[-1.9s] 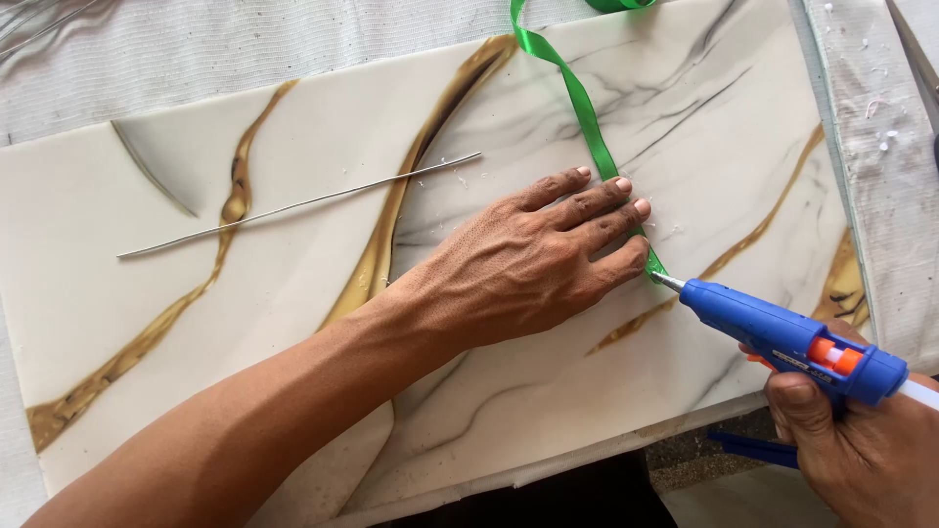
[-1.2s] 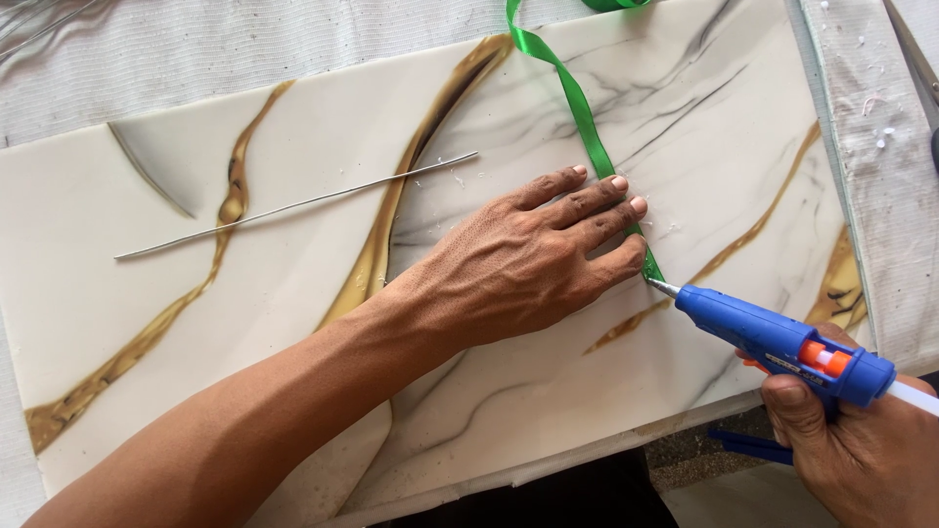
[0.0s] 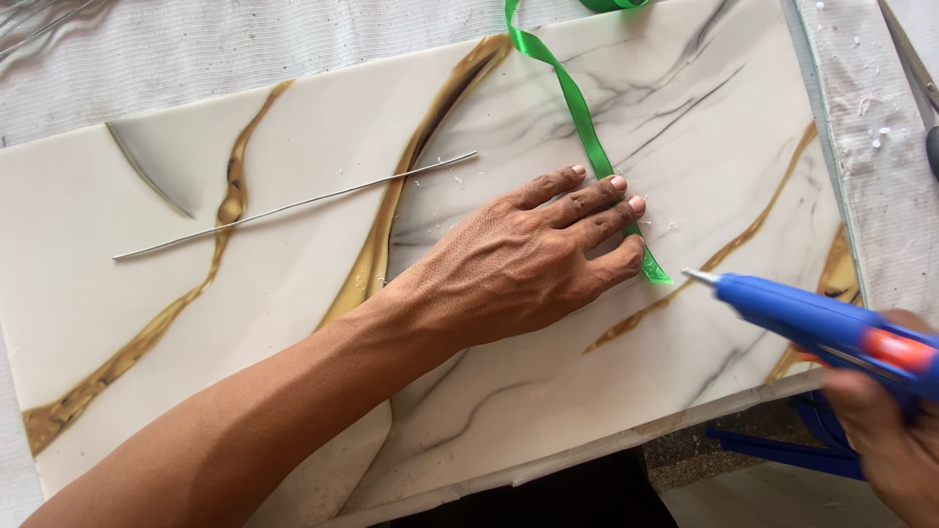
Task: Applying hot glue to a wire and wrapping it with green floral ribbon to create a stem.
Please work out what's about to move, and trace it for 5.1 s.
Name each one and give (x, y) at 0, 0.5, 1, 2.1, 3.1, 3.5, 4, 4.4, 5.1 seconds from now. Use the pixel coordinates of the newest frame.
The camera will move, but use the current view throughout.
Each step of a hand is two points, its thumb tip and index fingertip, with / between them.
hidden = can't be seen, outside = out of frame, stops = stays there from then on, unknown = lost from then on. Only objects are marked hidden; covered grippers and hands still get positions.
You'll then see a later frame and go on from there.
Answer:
blue hot glue gun: (829, 331) (773, 345) (896, 242) (864, 254) stops
green satin ribbon: (584, 126) (585, 125) (588, 121) (573, 133) (574, 121) (577, 159) (577, 156) (548, 165) (522, 139)
single thin metal wire: (296, 204) (296, 204) (296, 204) (296, 204) (296, 204) (296, 204) (286, 203) (337, 256) (345, 282)
left hand: (609, 258)/(625, 244) (606, 256)/(625, 244) (608, 256)/(626, 244) (601, 245)/(599, 253) (634, 266)/(637, 256) (397, 111)/(380, 114) (386, 109)/(393, 129) (491, 176)/(498, 181) (467, 239)/(486, 252)
right hand: (834, 366)/(818, 335) (801, 398)/(797, 309) (873, 293)/(925, 244) (841, 312)/(912, 213) (604, 277)/(653, 279) (631, 278)/(693, 268) (671, 261)/(694, 241) (621, 256)/(645, 241) (577, 262)/(587, 258)

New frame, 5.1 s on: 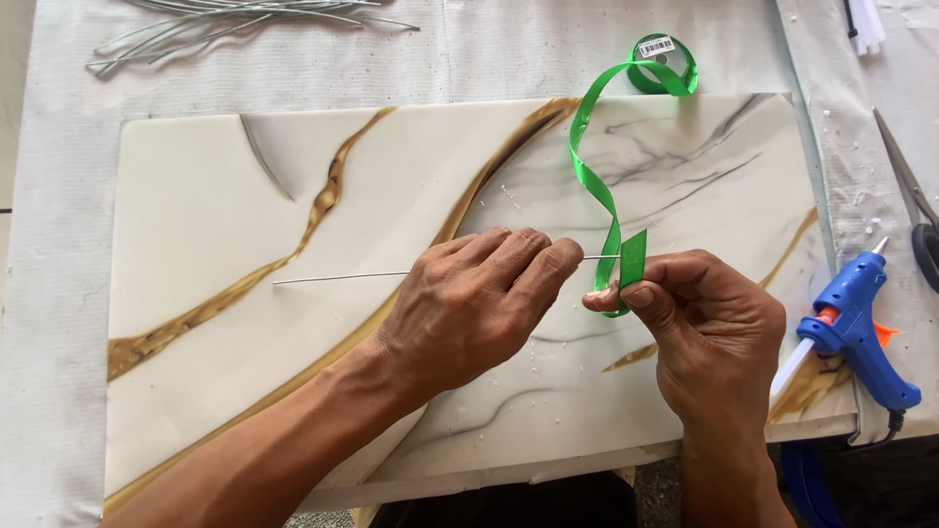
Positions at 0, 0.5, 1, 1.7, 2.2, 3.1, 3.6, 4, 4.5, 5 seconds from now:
single thin metal wire: (440, 270) (446, 280) (450, 282) (452, 283) (451, 285) (450, 290) (456, 296) stops
left hand: (550, 248)/(562, 260) (545, 253)/(588, 261) (559, 256)/(598, 265) (565, 261)/(605, 262) (574, 266)/(606, 264) (574, 266)/(608, 266) (576, 277)/(612, 278) (584, 275)/(616, 274) (580, 275)/(613, 283) (575, 287)/(587, 285)
right hand: (626, 284)/(632, 284) (608, 296)/(609, 289) (610, 295)/(609, 290) (612, 294)/(610, 292) (610, 295)/(610, 293) (616, 291)/(618, 273) (612, 302)/(653, 242) (617, 300)/(632, 267) (617, 285)/(628, 277) (617, 284)/(632, 282)

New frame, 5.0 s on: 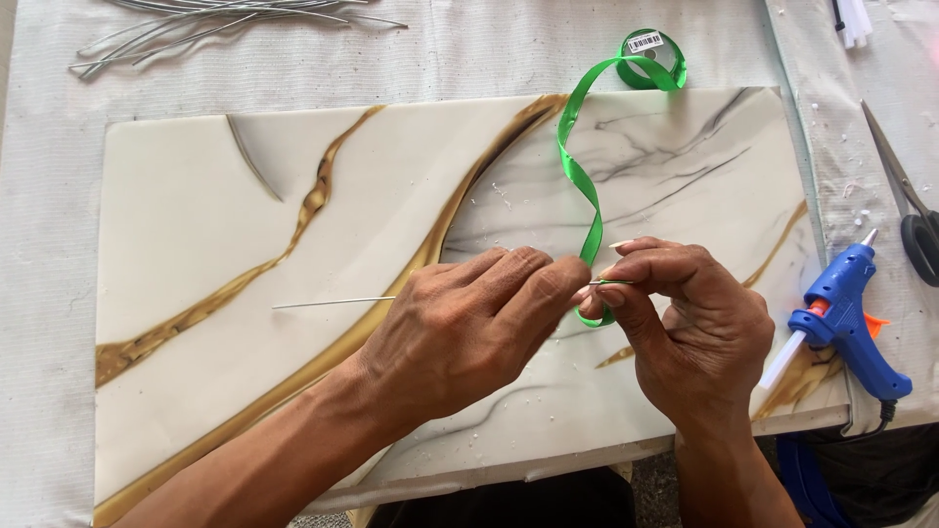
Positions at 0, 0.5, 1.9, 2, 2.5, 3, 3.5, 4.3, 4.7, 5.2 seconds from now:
green satin ribbon: (580, 177) (590, 171) (610, 169) (614, 168) (617, 170) (617, 175) (634, 173) (654, 191) (622, 192) (607, 189)
single thin metal wire: (448, 293) (428, 299) (478, 349) (480, 351) (503, 379) (632, 336) (647, 360) (680, 391) (607, 355) (588, 409)
left hand: (564, 283)/(576, 281) (574, 289)/(581, 273) (599, 340)/(618, 309) (598, 342)/(623, 314) (582, 380)/(651, 354) (626, 346)/(610, 334) (609, 372)/(627, 375) (664, 403)/(664, 412) (636, 392)/(603, 366) (603, 374)/(599, 387)
right hand: (607, 280)/(622, 277) (619, 293)/(625, 284) (653, 335)/(659, 331) (656, 338)/(661, 331) (668, 361)/(667, 351) (681, 336)/(675, 323) (705, 359)/(684, 343) (738, 380)/(706, 359) (693, 292)/(678, 289) (651, 294)/(645, 297)

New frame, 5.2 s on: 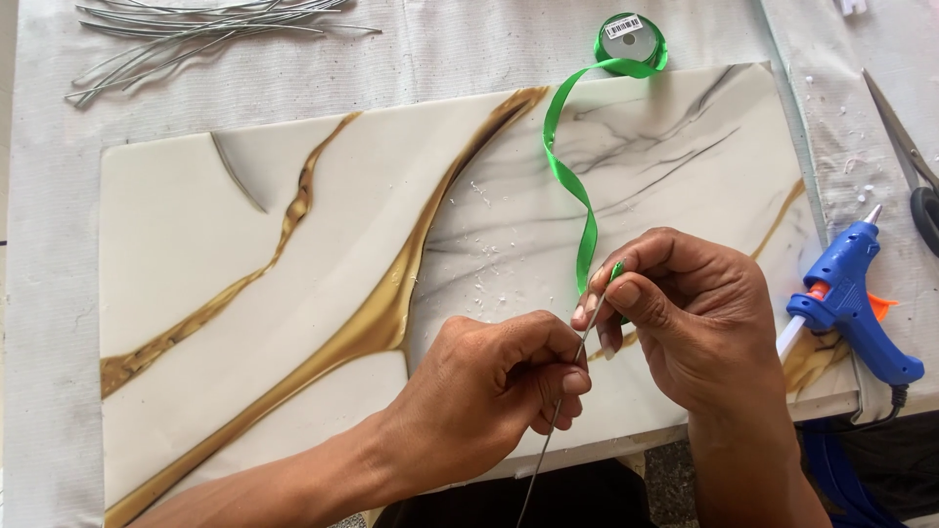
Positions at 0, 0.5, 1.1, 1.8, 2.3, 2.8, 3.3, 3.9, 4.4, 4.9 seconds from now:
green satin ribbon: (568, 180) (558, 183) (510, 154) (505, 134) (497, 146) (504, 144) (506, 144) (512, 152) (510, 146) (519, 129)
single thin metal wire: (559, 403) (538, 391) (447, 361) (448, 349) (453, 345) (462, 348) (447, 342) (454, 345) (462, 342) (488, 330)
left hand: (575, 367)/(570, 380) (525, 275)/(517, 294) (338, 140)/(389, 167) (442, 196)/(447, 200) (437, 197)/(443, 222) (449, 200)/(451, 212) (445, 199)/(449, 221) (445, 201)/(447, 219) (441, 204)/(446, 217) (507, 273)/(480, 260)
right hand: (615, 284)/(614, 288) (563, 284)/(569, 286) (440, 223)/(449, 232) (447, 211)/(457, 229) (442, 224)/(451, 249) (453, 218)/(464, 236) (457, 224)/(465, 242) (452, 221)/(457, 239) (457, 225)/(458, 238) (485, 197)/(496, 203)

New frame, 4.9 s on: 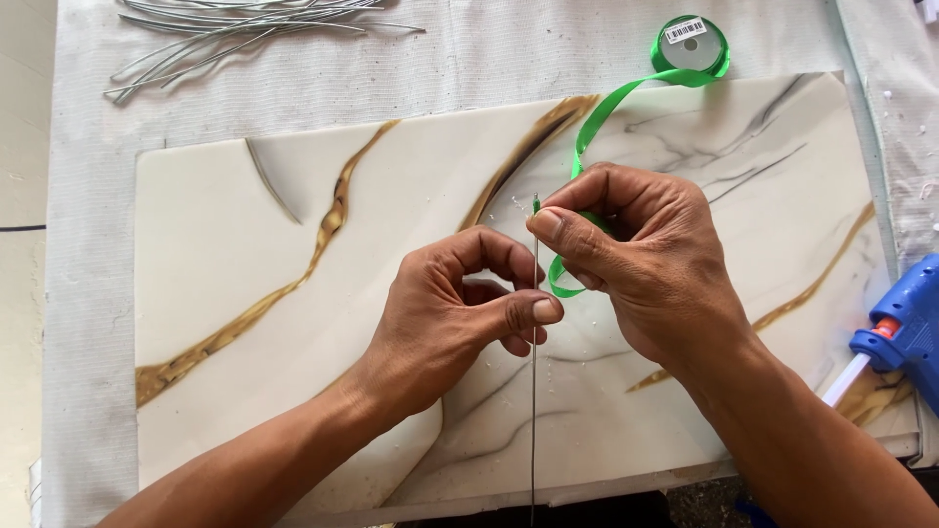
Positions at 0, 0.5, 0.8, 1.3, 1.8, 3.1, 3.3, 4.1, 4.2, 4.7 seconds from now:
green satin ribbon: (580, 150) (578, 153) (579, 161) (596, 162) (583, 172) (584, 153) (583, 156) (591, 161) stops
single thin metal wire: (534, 364) (532, 366) (538, 369) (544, 378) (524, 380) (529, 362) (529, 360) stops
left hand: (557, 304)/(528, 287) (548, 304)/(536, 307) (549, 311)/(539, 324) (554, 317)/(541, 333) (509, 242)/(507, 243) (553, 305)/(534, 307) (550, 308)/(533, 314) (549, 314)/(537, 323) (553, 312)/(545, 301) (559, 316)/(541, 323)
right hand: (538, 221)/(548, 227) (545, 230)/(554, 243) (548, 233)/(540, 245) (554, 245)/(539, 252) (510, 248)/(519, 271) (543, 220)/(549, 226) (552, 223)/(548, 234) (554, 231)/(548, 243) (553, 224)/(550, 234) (559, 223)/(549, 224)

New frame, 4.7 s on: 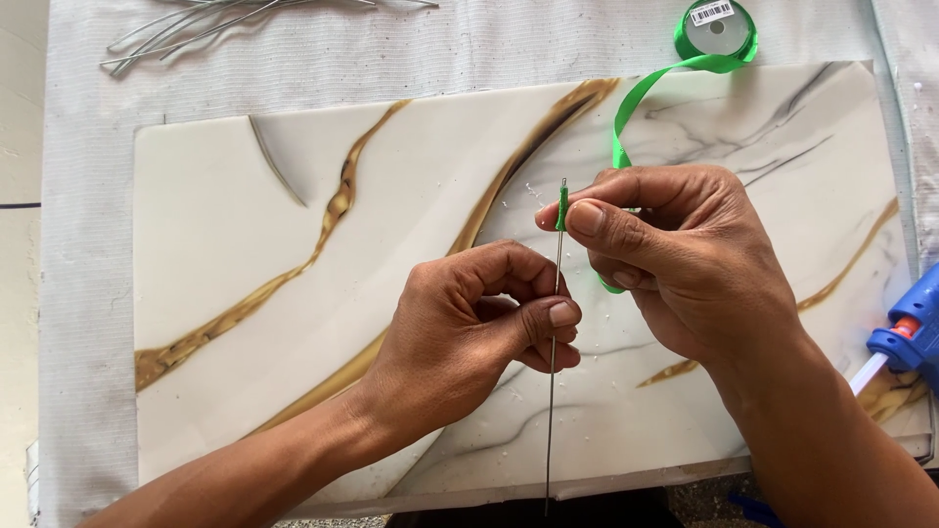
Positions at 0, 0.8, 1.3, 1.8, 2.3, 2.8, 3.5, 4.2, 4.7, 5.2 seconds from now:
green satin ribbon: (618, 147) (616, 143) (619, 146) (622, 146) (627, 149) (617, 162) (606, 169) (612, 174) stops
single thin metal wire: (553, 352) (561, 345) (555, 347) (559, 346) (555, 350) (537, 372) (505, 371) (503, 372) (516, 369) (528, 373)
left hand: (578, 310)/(560, 317) (582, 322)/(565, 303) (575, 317)/(572, 312) (577, 314)/(581, 306) (574, 315)/(576, 318) (513, 219)/(519, 227) (502, 217)/(505, 247) (511, 221)/(511, 252) (503, 226)/(514, 249) (502, 231)/(517, 256)
right hand: (581, 212)/(570, 213) (576, 214)/(570, 220) (580, 214)/(563, 217) (576, 214)/(572, 223) (576, 219)/(564, 226) (529, 239)/(530, 251) (512, 249)/(528, 282) (532, 263)/(561, 294) (525, 256)/(517, 272) (523, 268)/(526, 282)

